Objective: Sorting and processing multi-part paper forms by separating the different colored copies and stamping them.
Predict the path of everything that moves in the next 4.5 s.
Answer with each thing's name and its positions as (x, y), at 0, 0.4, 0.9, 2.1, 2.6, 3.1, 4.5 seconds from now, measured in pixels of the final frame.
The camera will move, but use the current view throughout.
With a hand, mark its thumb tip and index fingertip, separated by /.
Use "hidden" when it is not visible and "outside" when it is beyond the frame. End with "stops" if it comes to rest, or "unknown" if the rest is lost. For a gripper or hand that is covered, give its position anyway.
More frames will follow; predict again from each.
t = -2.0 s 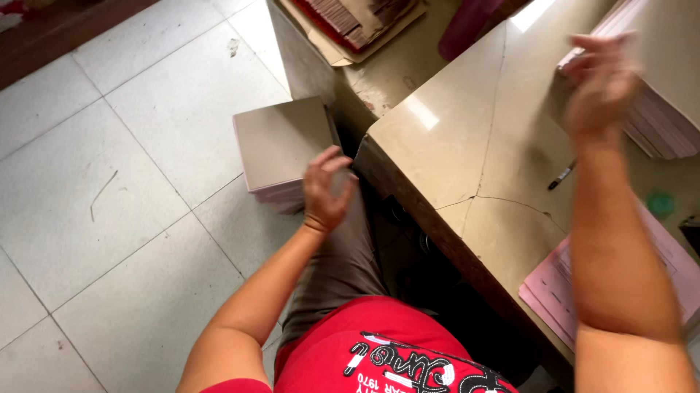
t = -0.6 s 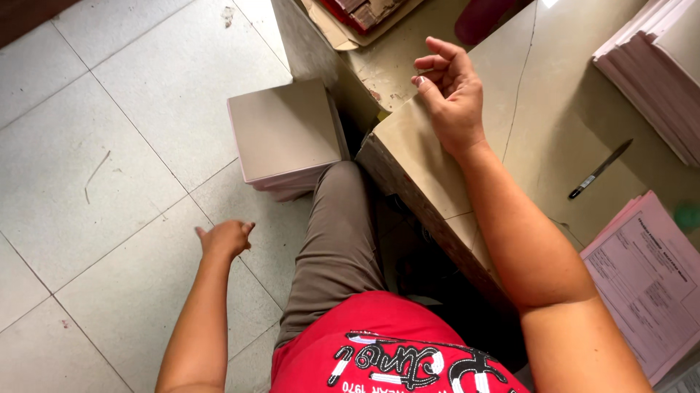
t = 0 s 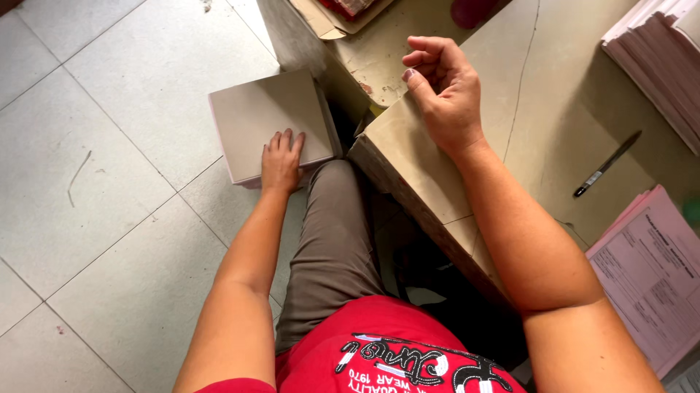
cardboard-backed bundle of forms: (271, 126) (263, 119) (262, 120) (570, 90) (513, 111) (497, 149) (505, 155)
left hand: (307, 175)/(302, 131) (288, 150)/(295, 138) (283, 142)/(281, 121) (447, 90)/(411, 38) (443, 117)/(444, 95) (442, 131)/(441, 109) (447, 128)/(443, 116)
right hand: (409, 74)/(412, 44) (408, 76)/(407, 51) (409, 74)/(407, 51) (628, 133)/(601, 118) outside outside unknown

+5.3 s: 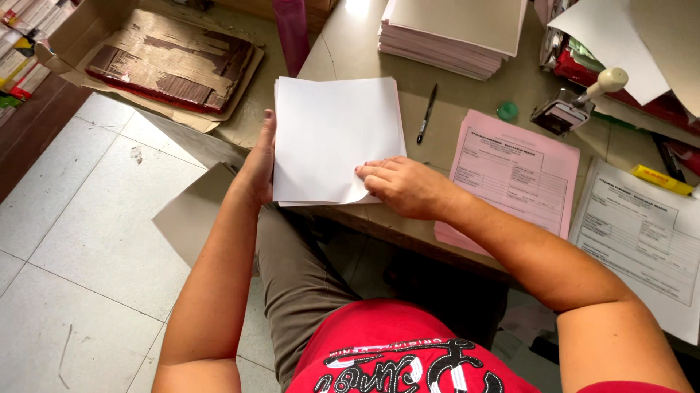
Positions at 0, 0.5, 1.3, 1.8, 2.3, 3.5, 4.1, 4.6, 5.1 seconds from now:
cardboard-backed bundle of forms: (337, 144) (349, 100) (303, 83) (292, 64) (317, 71) (336, 111) (345, 60) outside outside
blank white sheet: (337, 139) (353, 104) (309, 85) hidden hidden hidden hidden hidden hidden
left hand: (272, 109)/(306, 132) (303, 133)/(298, 118) (287, 97)/(289, 94) (236, 128)/(185, 120) (205, 142)/(209, 135) (304, 131)/(286, 114) (305, 111)/(289, 92) (317, 129)/(307, 131) (317, 126)/(307, 132)
right hand: (367, 193)/(373, 189) (403, 106)/(420, 75) (326, 159)/(364, 86) (374, 112)/(379, 100) (397, 116)/(405, 123) (387, 152)/(381, 136) (415, 106)/(421, 95) outside (495, 1)/outside

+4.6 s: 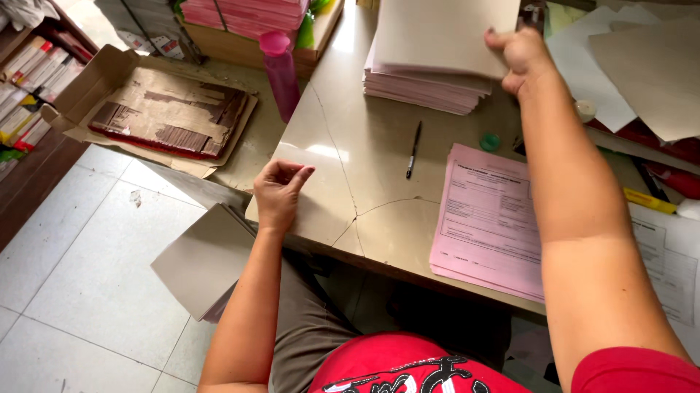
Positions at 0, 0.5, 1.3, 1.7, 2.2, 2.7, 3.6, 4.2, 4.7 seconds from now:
cardboard-backed bundle of forms: (443, 33) (439, 38) (440, 47) stops
bundle of white and pink forms: (202, 260) (202, 260) (202, 260) (202, 260) (202, 260) (184, 251) (178, 251) (126, 248) (228, 158)
left hand: (310, 168)/(301, 169) (310, 165)/(300, 170) (269, 198)/(268, 193) (209, 360)/(215, 360) (247, 294)/(227, 272) (243, 270)/(236, 251) (224, 261)/(227, 257) (122, 264)/(120, 259) (139, 180)/(128, 167)
right hand: (483, 30)/(490, 16) (466, 43)/(487, 40) (370, 106)/(371, 103) (270, 170)/(269, 169) (257, 165)/(256, 167) (254, 164)/(254, 166) (252, 164)/(252, 166) (253, 163)/(252, 164) (314, 151)/(295, 130)

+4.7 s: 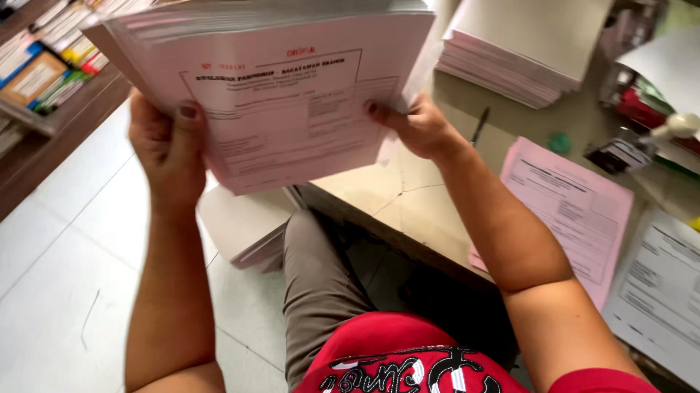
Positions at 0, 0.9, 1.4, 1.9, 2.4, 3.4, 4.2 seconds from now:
bundle of white and pink forms: (290, 98) (414, 98) (421, 159) (419, 161) (425, 157) (411, 159) (421, 110)
blank white sheet: (669, 71) (669, 71) (674, 48) (688, 67) (411, 152) (406, 157) (417, 110)
left hand: (194, 114)/(185, 99) (350, 122)/(343, 110) (367, 154)/(367, 147) (365, 156)/(363, 149) (375, 110)/(361, 137) (372, 168)/(354, 155) (381, 114)/(373, 106)
right hand: (363, 117)/(347, 92) (495, 97)/(488, 79) (699, 88)/(690, 92) (694, 29)/outside (405, 203)/(406, 196) (453, 157)/(471, 121) (446, 134)/(457, 109)

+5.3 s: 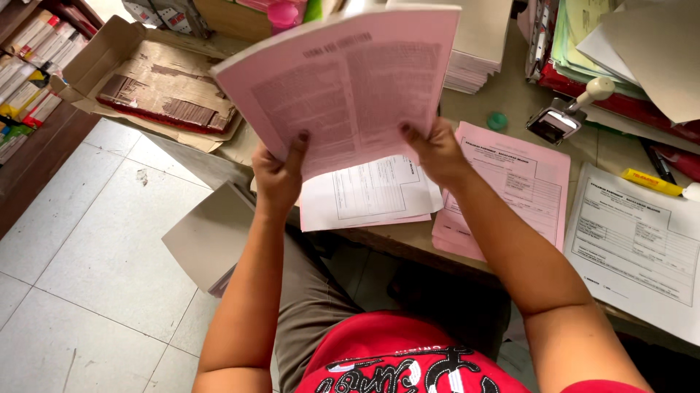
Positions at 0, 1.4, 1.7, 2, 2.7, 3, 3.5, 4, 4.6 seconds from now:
bundle of white and pink forms: (345, 93) (450, 47) stops
thin sheaf of white forms: (370, 194) (370, 194) (386, 158) (392, 162) (371, 203) (368, 203) (367, 201) (367, 200) (270, 139)
numbering stamp with cream handle: (563, 115) (563, 115) (563, 115) (563, 115) (563, 115) (563, 115) (562, 114) (517, 98) (505, 96)
left hand: (309, 134)/(311, 141) (358, 158)/(357, 152) (358, 156)/(355, 146) (349, 125)/(332, 80) (323, 212)/(305, 191) (322, 209)/(313, 199) (321, 205)/(308, 199) (359, 251)/(358, 209) (262, 200)/(266, 196)
right hand: (399, 122)/(389, 118) (432, 125)/(445, 127) (428, 137)/(430, 134) (430, 114)/(433, 114) (340, 196)/(327, 167) (398, 115)/(399, 77) (580, 88)/(597, 89) (528, 75)/(544, 71) (507, 61)/(537, 52)

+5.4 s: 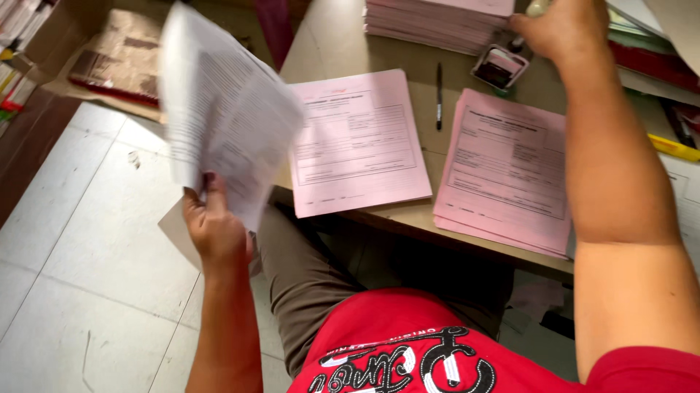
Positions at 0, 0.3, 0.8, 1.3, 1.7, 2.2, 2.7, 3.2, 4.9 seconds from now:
thin sheaf of white forms: (224, 115) (287, 83) (349, 139) (354, 142) (321, 189) (311, 94) (285, 60) hidden hidden
pink forms with cardboard backing: (357, 142) (357, 142) (357, 142) (339, 173) (328, 194) (311, 95) (280, 61) (346, 129) outside
numbering stamp with cream handle: (507, 57) (528, 56) (555, 58) (555, 58) (555, 58) (555, 58) (555, 58) (555, 58) hidden
left hand: (214, 178)/(203, 163) (300, 187)/(318, 134) (378, 216)/(366, 167) (399, 264)/(403, 237) (293, 216)/(300, 210) (260, 137)/(264, 135) (257, 115)/(243, 111) (352, 206)/(326, 139) (283, 164)/(269, 151)
right hand: (509, 18)/outside (529, 19)/(563, 10) (549, 25)/outside (359, 74)/(350, 63) (364, 135)/(368, 123) (368, 80)/(374, 59) (374, 70)/(397, 48) (383, 159)/(385, 140) outside

